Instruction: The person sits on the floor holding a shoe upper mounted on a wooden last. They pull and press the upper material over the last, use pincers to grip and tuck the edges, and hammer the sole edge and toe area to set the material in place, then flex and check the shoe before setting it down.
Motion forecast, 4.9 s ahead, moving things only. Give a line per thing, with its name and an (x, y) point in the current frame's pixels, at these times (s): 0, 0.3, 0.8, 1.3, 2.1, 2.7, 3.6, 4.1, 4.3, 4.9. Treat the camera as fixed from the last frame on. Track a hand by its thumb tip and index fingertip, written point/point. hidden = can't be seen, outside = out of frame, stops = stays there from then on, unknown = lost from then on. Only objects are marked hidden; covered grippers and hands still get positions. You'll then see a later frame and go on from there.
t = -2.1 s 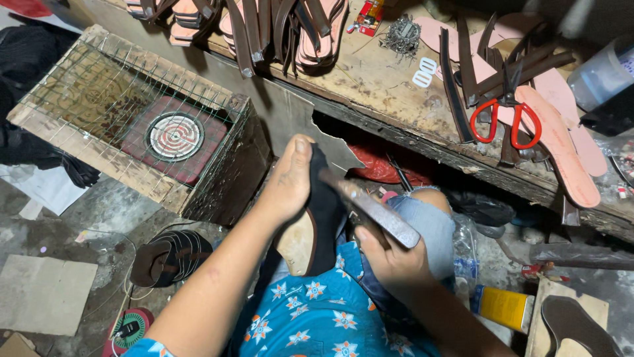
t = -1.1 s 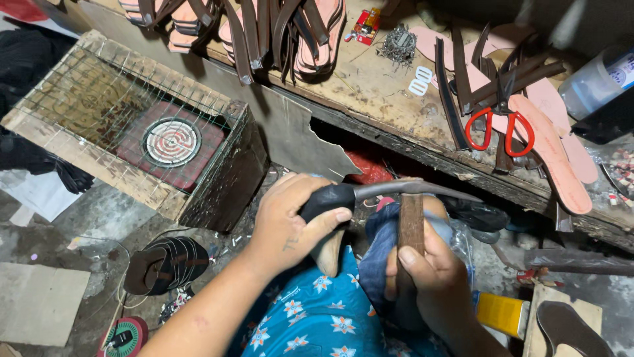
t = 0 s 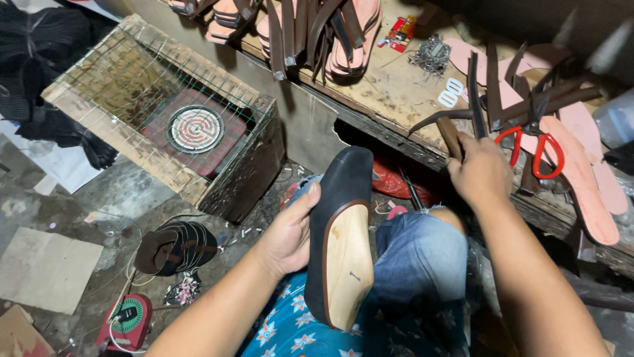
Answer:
black shoe on a wooden last: (342, 236) (334, 214) (316, 197) (316, 193) (311, 199) (362, 249) (364, 247) stops
metal pincers: hidden hidden hidden hidden (507, 336) (419, 252) (392, 229) (388, 219) stops
left hand: (316, 184)/(355, 190) (328, 205)/(329, 163) (336, 198)/(301, 166) (325, 177)/(310, 152) (309, 176)/(309, 148) (348, 201)/(350, 181) (330, 177)/(356, 189) (335, 182)/(360, 197) (334, 182)/(360, 199) (334, 182)/(356, 191)
right hand: (449, 160)/(459, 132) (433, 180)/(445, 158) (451, 313)/(462, 293) (492, 305)/(508, 301) (496, 328)/(500, 319) (425, 271)/(422, 270) (384, 240)/(389, 242) (390, 231)/(400, 234) (389, 230)/(401, 224) (373, 232)/(388, 238)

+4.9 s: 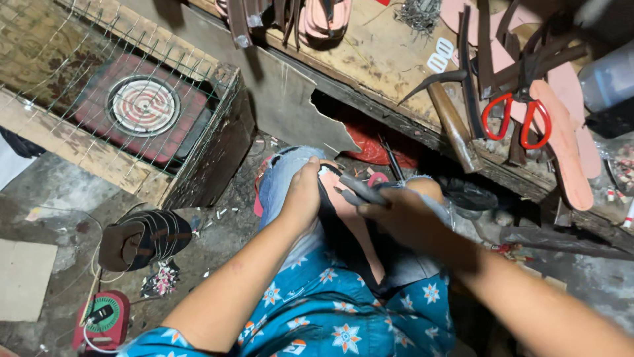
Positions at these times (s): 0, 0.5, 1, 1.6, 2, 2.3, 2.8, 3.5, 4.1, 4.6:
black shoe on a wooden last: (350, 223) (347, 227) (348, 227) (346, 226) (346, 227) (346, 229) (344, 226) (347, 232) (363, 236) (337, 222)
metal pincers: (371, 195) (374, 200) (369, 196) (356, 191) (361, 198) (363, 198) (356, 191) (361, 192) (382, 197) (429, 45)
left hand: (315, 160)/(339, 169) (310, 159)/(335, 170) (312, 160)/(338, 172) (310, 162)/(335, 171) (310, 163)/(334, 172) (310, 162)/(335, 171) (308, 163)/(333, 172) (311, 161)/(335, 170) (339, 174)/(357, 176) (320, 191)/(320, 177)
right hand: (359, 211)/(375, 215) (361, 215)/(366, 221) (367, 209)/(374, 206) (361, 209)/(379, 201) (353, 214)/(353, 203) (358, 212)/(376, 209) (358, 208)/(372, 199) (341, 203)/(349, 192) (377, 209)/(393, 184) (429, 67)/(447, 45)

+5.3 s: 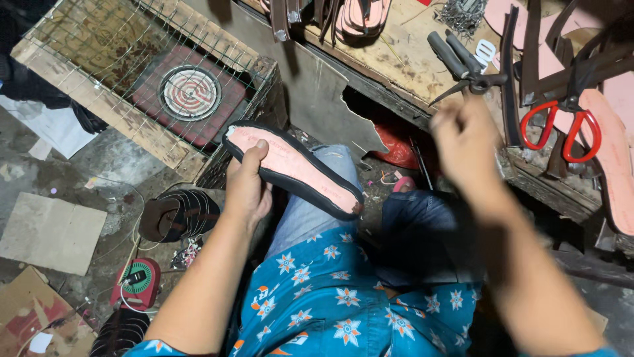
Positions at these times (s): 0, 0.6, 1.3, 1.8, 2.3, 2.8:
black shoe on a wooden last: (292, 169) (332, 194) (307, 196) (311, 197) (327, 170) (322, 201)
brown strap with black lining: (508, 79) (508, 79) (508, 79) (500, 63) (442, 148) (332, 164)
left hand: (264, 144)/(268, 135) (313, 157)/(326, 157) (308, 204)/(295, 167) (319, 204)/(298, 167) (363, 207)/(368, 179) (264, 168)/(268, 177)
right hand: (439, 116)/(442, 115) (340, 249)/(352, 202) (463, 124)/(468, 120) (495, 105)/(506, 99) (388, 173)/(385, 167) (407, 167)/(405, 167)

